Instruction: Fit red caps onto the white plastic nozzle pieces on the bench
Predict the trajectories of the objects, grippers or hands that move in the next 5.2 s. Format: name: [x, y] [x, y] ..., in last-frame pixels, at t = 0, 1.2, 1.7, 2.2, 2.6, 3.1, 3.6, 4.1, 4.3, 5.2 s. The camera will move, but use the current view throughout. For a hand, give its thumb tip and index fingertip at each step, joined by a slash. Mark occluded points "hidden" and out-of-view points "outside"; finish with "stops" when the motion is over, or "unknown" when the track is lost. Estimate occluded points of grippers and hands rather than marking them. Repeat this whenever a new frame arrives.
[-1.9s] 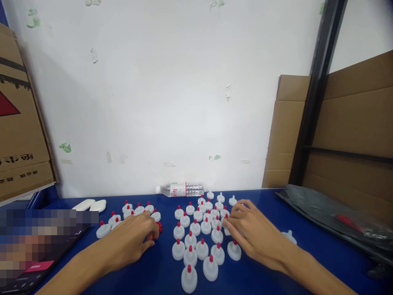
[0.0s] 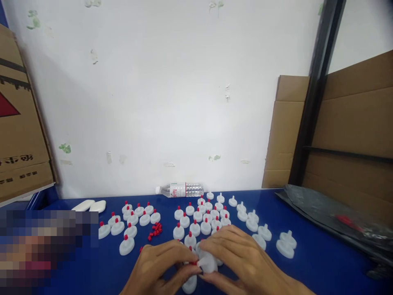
white plastic nozzle piece: [208, 262] [206, 269] [238, 203] [234, 224] stops
white plastic nozzle piece: [243, 216] [243, 216] hidden hidden hidden [209, 230] [207, 263] [208, 267] [207, 270] [234, 208]
small red cap: [194, 263] hidden [233, 202] [234, 211] [236, 218] stops
small red cap: hidden hidden hidden hidden [165, 234] [173, 242] [182, 253] [195, 267] [196, 268] [233, 201]
right hand: [206, 277]/[200, 251] [199, 281]/[194, 254] [235, 206]/[234, 204] [233, 213]/[234, 215] [237, 210]/[241, 222] [228, 239]/[206, 235] [210, 270]/[196, 273] [205, 278]/[202, 281] [205, 283]/[204, 287] [233, 208]/[229, 213]

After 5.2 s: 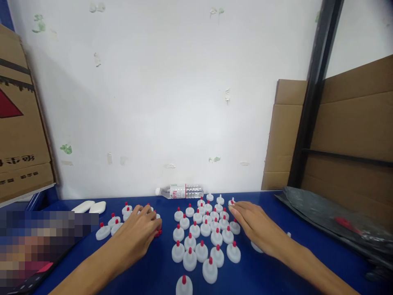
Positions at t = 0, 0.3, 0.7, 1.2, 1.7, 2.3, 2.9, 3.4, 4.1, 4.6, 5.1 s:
white plastic nozzle piece: hidden hidden hidden [227, 220] [210, 265] [206, 269] [206, 269] [236, 203] [238, 212] stops
small red cap: [233, 202] [233, 206] [234, 211] stops
small red cap: hidden hidden hidden hidden hidden [197, 263] [198, 265] [233, 195] hidden hidden hidden
left hand: [152, 226]/[155, 231] [152, 232]/[148, 230] [146, 230]/[148, 230] [171, 230]/[176, 232] [185, 255]/[199, 256] [185, 260]/[189, 276] [193, 260]/[192, 277] [158, 216]/[156, 224] [149, 233]/[148, 236] [148, 232]/[147, 238] [153, 226]/[153, 232]
right hand: [233, 210]/[228, 215] [232, 211]/[230, 221] [238, 204]/[242, 219] [227, 224]/[219, 216] [210, 268]/[207, 266] [210, 270]/[214, 287] [205, 277]/[210, 284] [235, 205]/[230, 203] [237, 200]/[233, 206] [234, 197]/[230, 205] [226, 210]/[222, 205]

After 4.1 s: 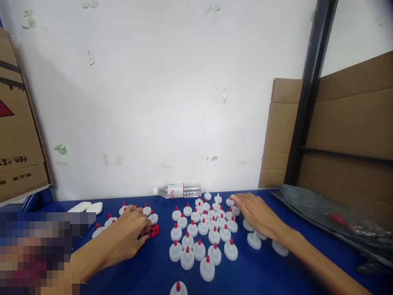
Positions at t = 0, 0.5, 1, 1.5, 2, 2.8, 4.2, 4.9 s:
white plastic nozzle piece: [230, 202] [230, 200] [225, 205] [202, 251] [199, 249] [203, 255] [169, 272] [169, 272]
small red cap: hidden hidden hidden hidden hidden [192, 256] [169, 261] [169, 261]
left hand: [146, 233]/[146, 236] [145, 232]/[145, 238] [150, 226]/[150, 232] [187, 247]/[196, 247] [188, 251]/[195, 248] [184, 257]/[197, 258] [148, 224]/[149, 233] [154, 218]/[157, 223]
right hand: [234, 198]/[231, 204] [232, 196]/[228, 204] [224, 208]/[220, 204] [207, 259]/[195, 247] [211, 259]/[200, 252] [215, 262]/[208, 279] [245, 208]/[250, 216] [243, 208]/[249, 218]

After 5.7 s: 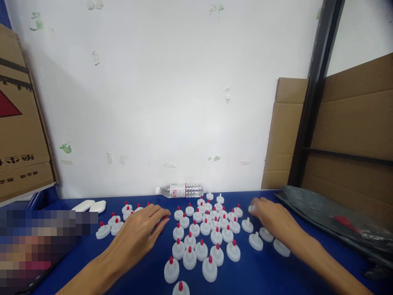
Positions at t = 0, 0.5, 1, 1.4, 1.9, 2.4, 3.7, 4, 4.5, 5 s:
white plastic nozzle piece: [253, 210] [211, 242] [205, 251] [204, 259] [178, 224] [161, 251] stops
white plastic nozzle piece: [220, 199] [220, 199] [220, 199] [220, 199] [220, 199] [220, 199] [216, 201] [215, 203] [214, 214] [195, 230]
small red cap: [168, 216] [178, 230] [192, 249] [193, 256] [175, 247] [161, 241] stops
left hand: [165, 217]/[169, 217] [188, 247]/[194, 246] [194, 253]/[197, 252] [190, 260]/[191, 277] [169, 219]/[159, 243] [156, 216]/[147, 234] [151, 226]/[155, 231] [151, 223]/[156, 226] [156, 219]/[158, 223] [179, 231]/[191, 230]
right hand: [254, 208]/[254, 210] [215, 252]/[206, 230] [206, 264]/[198, 238] [205, 272]/[197, 248] [212, 240]/[201, 219] [217, 195]/[217, 200] [217, 211]/[211, 207] [216, 212]/[211, 208] [214, 218]/[208, 211] [211, 242]/[197, 241]

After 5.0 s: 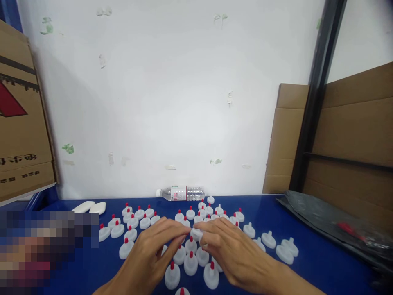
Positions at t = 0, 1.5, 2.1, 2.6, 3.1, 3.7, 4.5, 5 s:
white plastic nozzle piece: [197, 234] [197, 255] [168, 223] [167, 237] stops
white plastic nozzle piece: [211, 200] [211, 200] [211, 200] [211, 200] [210, 213] [208, 237] [203, 248] [201, 256]
small red cap: [188, 234] hidden [161, 219] [166, 228] stops
left hand: [182, 235]/[194, 234] [184, 252]/[190, 266] [165, 218]/[165, 223] [159, 224]/[159, 231] [151, 235]/[154, 240] [175, 229]/[184, 223] [172, 244]/[197, 240] [182, 253]/[191, 260]
right hand: [213, 247]/[199, 246] [212, 267]/[202, 272] [223, 210]/[217, 207] [220, 210]/[213, 207] [206, 199]/[207, 204] [204, 238]/[203, 236] [198, 257]/[202, 260] [203, 257]/[204, 270]

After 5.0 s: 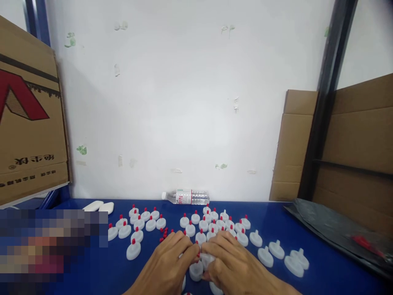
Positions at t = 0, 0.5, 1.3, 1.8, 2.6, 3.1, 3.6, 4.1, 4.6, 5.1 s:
white plastic nozzle piece: [207, 261] [184, 215] [176, 225] stops
white plastic nozzle piece: [276, 250] [276, 250] [276, 250] [273, 245] [215, 234] [212, 247] [214, 249] [209, 263] [229, 229] [223, 240]
small red cap: [198, 256] [177, 216] [173, 220] stops
small red cap: hidden hidden hidden hidden hidden [199, 244] [197, 249] [207, 238] [215, 230] [215, 237]
left hand: [189, 256]/[197, 264] [171, 218]/[178, 218] [163, 223]/[163, 232] [159, 237]/[161, 240] [179, 226]/[184, 231] [197, 246]/[200, 249] [198, 250]/[199, 252] [195, 252]/[193, 271] [166, 217]/[167, 225] [157, 224]/[162, 229]
right hand: [210, 261]/[211, 275] [222, 221]/[218, 209] [264, 214]/[265, 217] [278, 247]/[269, 241] [215, 242]/[205, 228] [208, 264]/[201, 230] [211, 265]/[203, 237] [208, 272]/[202, 256] [219, 233]/[216, 232] [215, 241]/[215, 240]

